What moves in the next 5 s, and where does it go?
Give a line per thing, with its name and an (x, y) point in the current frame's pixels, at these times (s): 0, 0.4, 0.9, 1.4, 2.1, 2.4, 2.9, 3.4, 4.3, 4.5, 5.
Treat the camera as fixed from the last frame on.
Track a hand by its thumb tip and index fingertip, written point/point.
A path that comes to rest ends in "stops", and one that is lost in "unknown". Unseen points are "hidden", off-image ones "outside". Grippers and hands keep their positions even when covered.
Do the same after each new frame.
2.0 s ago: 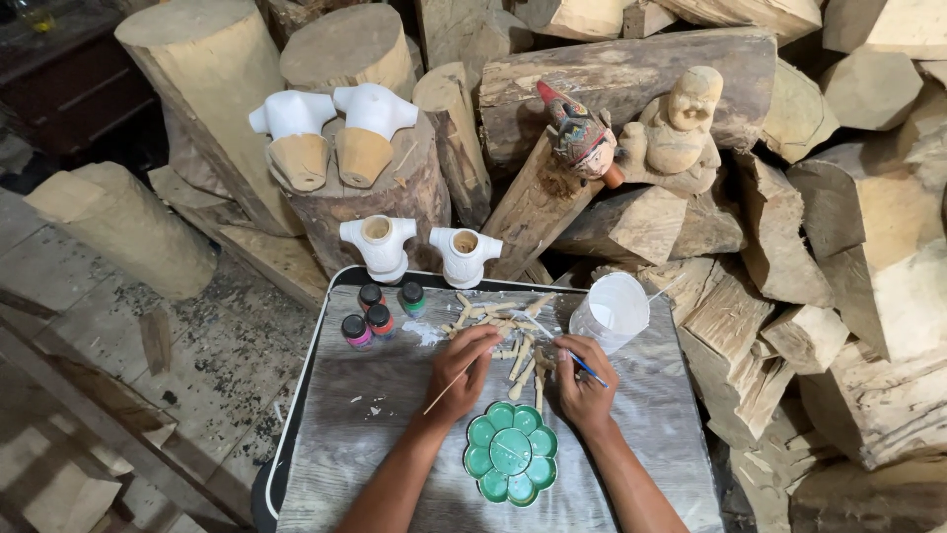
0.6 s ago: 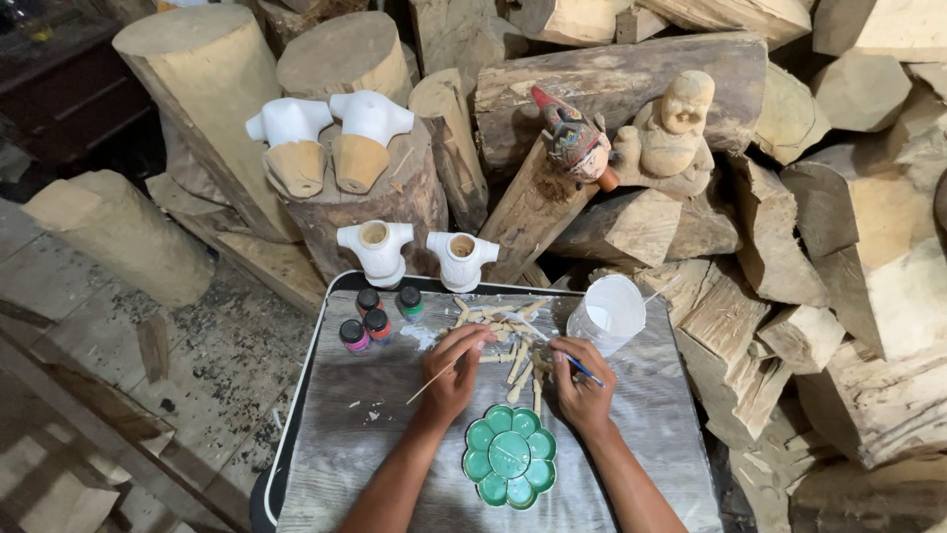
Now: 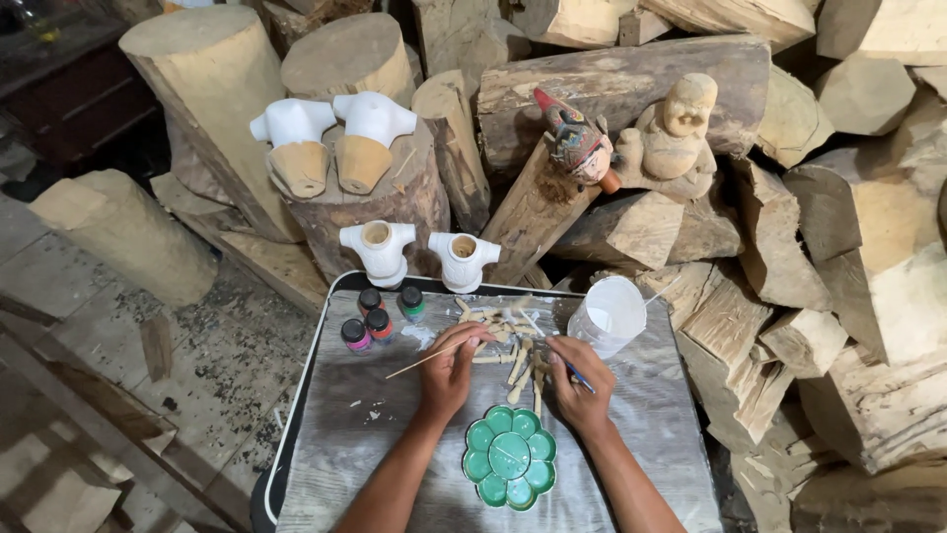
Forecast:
thin wooden stick with a small puppet part on its tip: (448, 348) (449, 350) (445, 345) (442, 340) (444, 339) (443, 337) (444, 338) (444, 338) (429, 334) stops
left hand: (473, 335)/(486, 330) (475, 337)/(490, 334) (471, 335)/(483, 332) (469, 333)/(482, 330) (470, 333)/(483, 329) (470, 332)/(483, 329) (470, 332)/(483, 328) (469, 334)/(484, 330) (454, 327)/(467, 316) stops

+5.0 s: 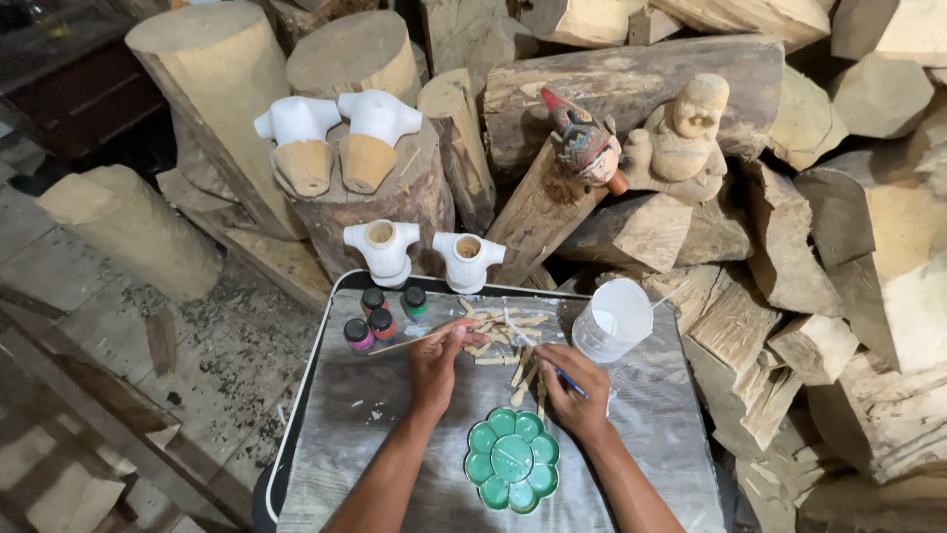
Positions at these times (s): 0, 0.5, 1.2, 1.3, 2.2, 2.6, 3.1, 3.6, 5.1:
blue-handled paintbrush: (549, 363) (549, 365) (551, 366) (554, 370) (570, 375) (661, 338) (636, 307) (675, 318) (558, 367)
left hand: (460, 328)/(472, 320) (462, 327)/(475, 320) (464, 328)/(475, 320) (462, 328)/(473, 319) (470, 339)/(484, 337) (468, 333)/(479, 326) stops
right hand: (541, 360)/(537, 350) (542, 359)/(537, 349) (543, 361)/(537, 354) (546, 365)/(539, 358) (564, 367)/(557, 363) (655, 329)/(655, 328) (621, 319)/(631, 319) (660, 317)/(669, 316) (553, 356)/(557, 366)

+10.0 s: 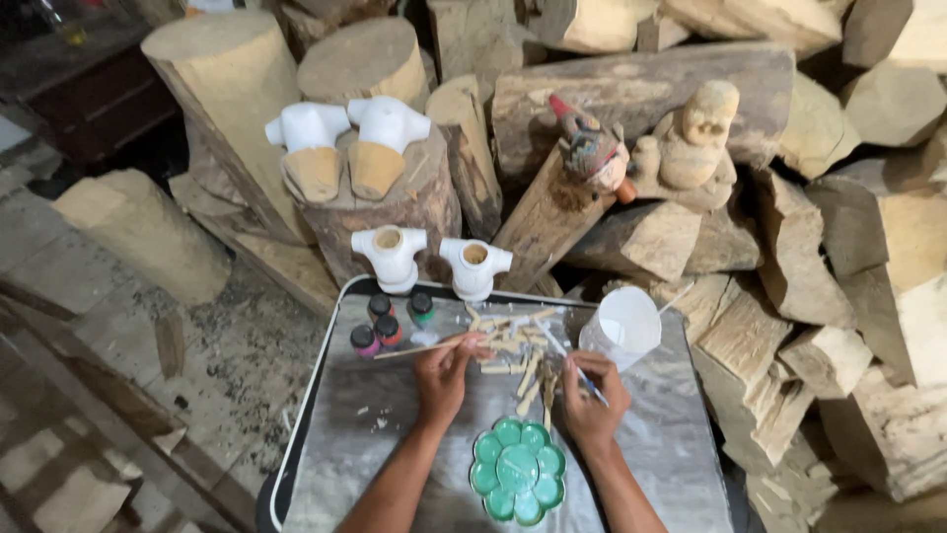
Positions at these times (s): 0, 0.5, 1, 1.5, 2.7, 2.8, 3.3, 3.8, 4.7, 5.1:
blue-handled paintbrush: (573, 364) (558, 369) (563, 361) (562, 365) (569, 362) (563, 367) (556, 363) stops
right hand: (573, 361)/(575, 365) (553, 362)/(557, 362) (560, 357)/(565, 359) (559, 358)/(559, 358) (565, 357)/(567, 356) (556, 362)/(556, 359) (552, 359)/(552, 355) stops

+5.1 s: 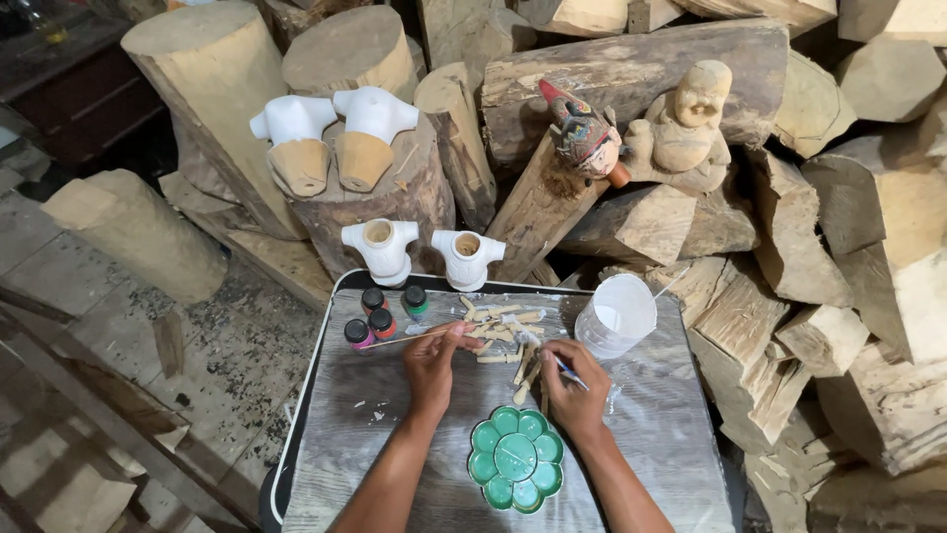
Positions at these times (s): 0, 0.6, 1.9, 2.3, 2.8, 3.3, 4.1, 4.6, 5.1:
blue-handled paintbrush: (550, 355) (554, 355) (561, 356) (562, 354) (560, 356) (561, 355) (632, 308) (672, 307) (651, 310)
right hand: (545, 349)/(543, 348) (551, 348)/(549, 348) (560, 351)/(557, 351) (561, 349)/(559, 348) (558, 350)/(556, 350) (558, 350)/(556, 348) (614, 312)/(627, 318) (657, 303)/(674, 319) (637, 315)/(647, 311)

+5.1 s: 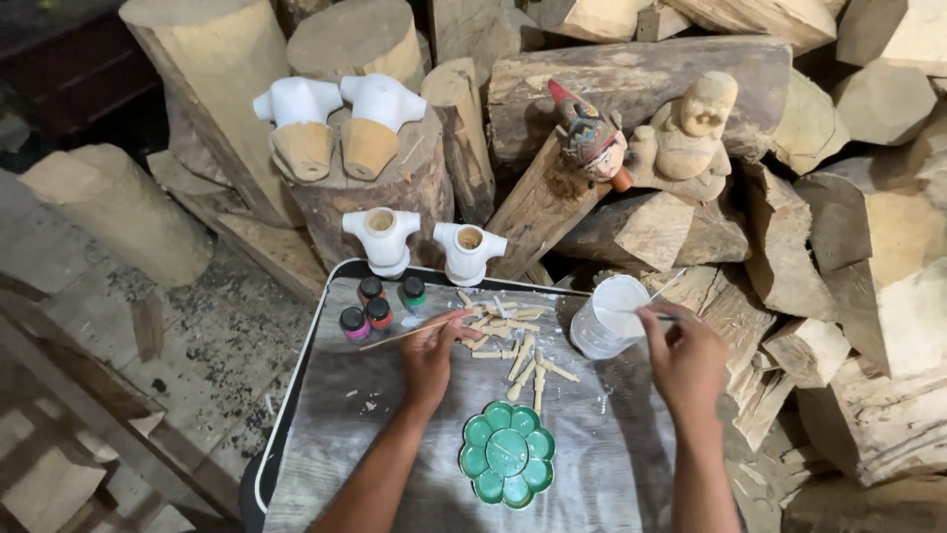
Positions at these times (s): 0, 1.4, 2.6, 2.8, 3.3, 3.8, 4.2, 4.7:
blue-handled paintbrush: (648, 314) (655, 319) (668, 309) (676, 319) (563, 356) (552, 343) stops
right hand: (634, 317)/(644, 315) (663, 311)/(653, 314) (683, 304)/(672, 315) (708, 317)/(688, 325) (584, 367)/(571, 363) (574, 359)/(564, 355) (569, 358)/(561, 352) (580, 355)/(569, 350)

